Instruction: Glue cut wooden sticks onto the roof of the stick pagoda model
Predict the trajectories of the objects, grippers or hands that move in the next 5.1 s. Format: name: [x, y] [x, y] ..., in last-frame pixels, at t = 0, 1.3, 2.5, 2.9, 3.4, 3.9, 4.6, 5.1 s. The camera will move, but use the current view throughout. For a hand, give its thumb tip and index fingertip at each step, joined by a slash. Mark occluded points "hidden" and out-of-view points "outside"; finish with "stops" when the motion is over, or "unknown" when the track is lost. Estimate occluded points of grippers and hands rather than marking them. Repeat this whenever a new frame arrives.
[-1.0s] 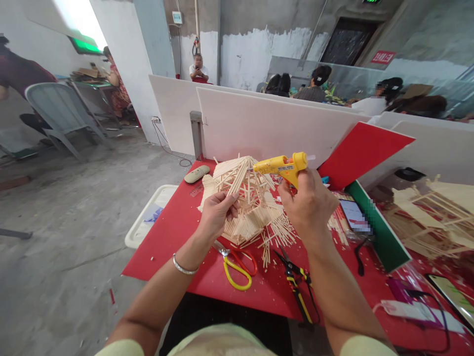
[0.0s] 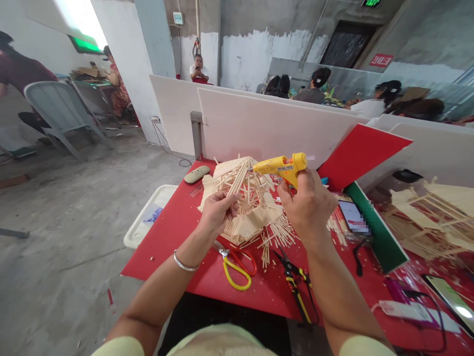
yellow hot glue gun: [286, 167] [288, 167] [287, 169] [294, 185] [335, 254] [335, 273] [341, 278] [341, 278]
left hand: [241, 194]/[232, 200] [237, 193]/[235, 198] [232, 194]/[233, 201] [224, 204]/[229, 204] [259, 250]/[257, 253] [277, 262]/[276, 266] [280, 247]/[281, 248] [314, 300]/[311, 307]
right hand: [288, 182]/[294, 174] [289, 182]/[295, 174] [283, 182]/[295, 175] [277, 199]/[296, 194] [333, 273]/[337, 270] [349, 290]/[353, 284] [329, 289]/[324, 271] [349, 293]/[325, 283]

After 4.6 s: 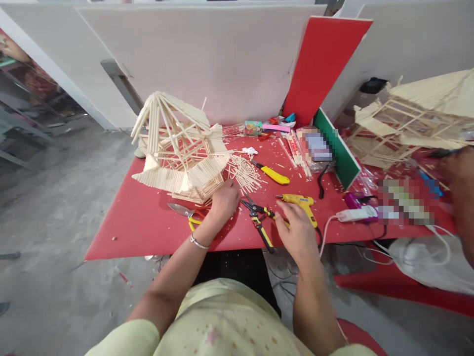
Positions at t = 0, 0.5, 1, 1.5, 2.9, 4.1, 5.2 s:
thin wooden stick: hidden [266, 212] [242, 246] [187, 201] [179, 197] [206, 225] [159, 194]
left hand: [236, 192]/[240, 193] [246, 226]/[248, 233] [213, 258]/[222, 247] [184, 220]/[194, 219] [180, 216]/[187, 215] [204, 228]/[213, 223] [139, 193]/[141, 173]
right hand: [279, 214]/[276, 201] [267, 208]/[254, 207] [243, 234]/[236, 233] [180, 193]/[184, 181] [167, 176]/[168, 174] [256, 236]/[269, 213] [183, 203]/[172, 195]

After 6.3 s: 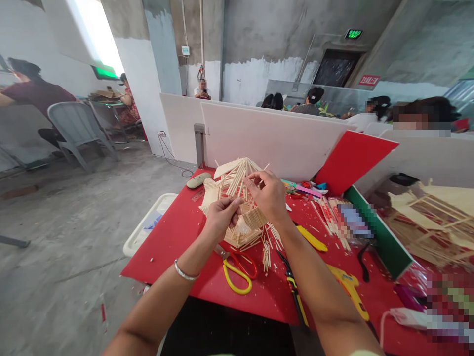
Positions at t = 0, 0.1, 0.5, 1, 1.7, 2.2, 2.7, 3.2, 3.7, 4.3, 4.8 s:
thin wooden stick: [241, 190] [240, 190] [240, 189] [239, 189] [238, 190] [238, 188] [272, 247] [285, 265] [284, 262] [272, 268] [267, 273]
black and yellow snips: [293, 284] [293, 284] [293, 284] [293, 284] [293, 284] [293, 284] [293, 284] [293, 284] [310, 317] [282, 293] [278, 295]
left hand: [242, 199]/[243, 203] [241, 198]/[243, 202] [240, 198]/[242, 202] [239, 198]/[242, 201] [238, 198]/[238, 202] [237, 198]/[238, 202] [264, 261]/[264, 262] [282, 280]/[280, 281] [281, 278]/[280, 278] [266, 275]/[266, 284] [261, 279]/[264, 288]
right hand: [247, 179]/[249, 180] [246, 178]/[249, 180] [246, 179]/[249, 180] [246, 179]/[249, 179] [245, 178]/[249, 180] [245, 178]/[248, 179] [301, 275]/[304, 265] [304, 320]/[312, 283] outside/[296, 321] [298, 333]/[295, 284] [292, 338]/[286, 284]

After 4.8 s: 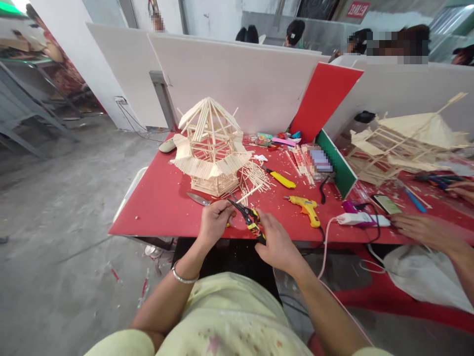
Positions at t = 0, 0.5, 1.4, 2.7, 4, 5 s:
black and yellow snips: [251, 220] [250, 221] [253, 227] [269, 207] [260, 234] [257, 201]
left hand: [233, 207]/[236, 213] [233, 208]/[238, 211] [237, 215]/[236, 218] [229, 202]/[230, 206] [236, 204]/[237, 212] [232, 198]/[235, 202]
right hand: [260, 242]/[257, 210] [257, 241]/[256, 212] [262, 245]/[255, 216] [286, 221]/[282, 195] [269, 266]/[250, 238] [273, 177]/[278, 171]

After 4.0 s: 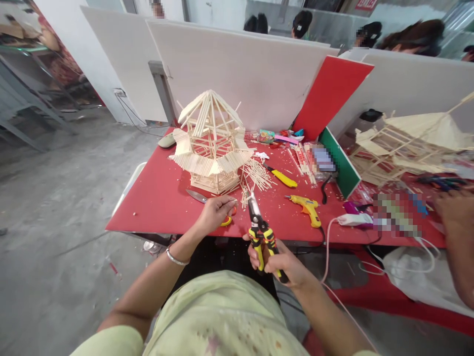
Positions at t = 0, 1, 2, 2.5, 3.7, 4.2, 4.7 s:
thin wooden stick: [232, 202] [231, 196] [218, 211] [224, 222] [224, 224] [223, 218] [221, 219]
black and yellow snips: [261, 233] [258, 199] stops
yellow utility knife: [282, 177] [276, 171] [238, 213] [240, 230] [240, 231] [247, 226] [237, 230]
left hand: [237, 202]/[238, 210] [232, 196]/[235, 200] [227, 208]/[228, 215] [229, 222]/[226, 233] [227, 225]/[226, 236] [222, 216]/[229, 222] unknown
right hand: [270, 267]/[250, 238] [275, 175]/[280, 169] [247, 226]/[245, 207] [251, 239]/[249, 218] [248, 241]/[248, 221] [254, 236]/[253, 217] [246, 240]/[244, 222]

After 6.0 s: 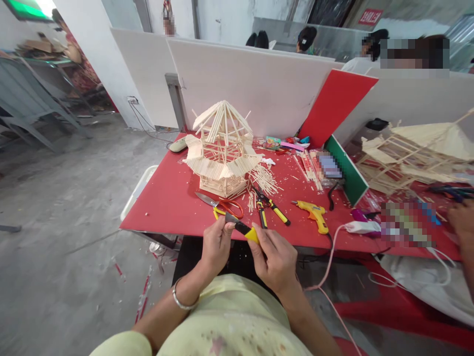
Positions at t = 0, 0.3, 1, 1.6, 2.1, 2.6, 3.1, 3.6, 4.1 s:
thin wooden stick: [226, 223] [226, 224] [230, 215] [229, 196] [224, 199] [224, 208] [221, 215] stops
yellow utility knife: [248, 232] [247, 233] [276, 194] [275, 172] [247, 208] [248, 215] [247, 220] [254, 218] [248, 220]
left hand: [232, 223]/[230, 234] [232, 224]/[233, 232] [230, 215]/[236, 221] [227, 194]/[234, 200] [230, 198]/[229, 206] [232, 210]/[233, 218] [231, 214]/[228, 229] [231, 215]/[231, 222] [228, 212]/[232, 221]
right hand: [254, 243]/[253, 223] [253, 244]/[251, 225] [276, 202]/[282, 193] [275, 174]/[278, 175] [251, 219]/[251, 200] [253, 225]/[252, 205] [251, 230]/[252, 210] [257, 229]/[260, 209] [253, 231]/[252, 211]

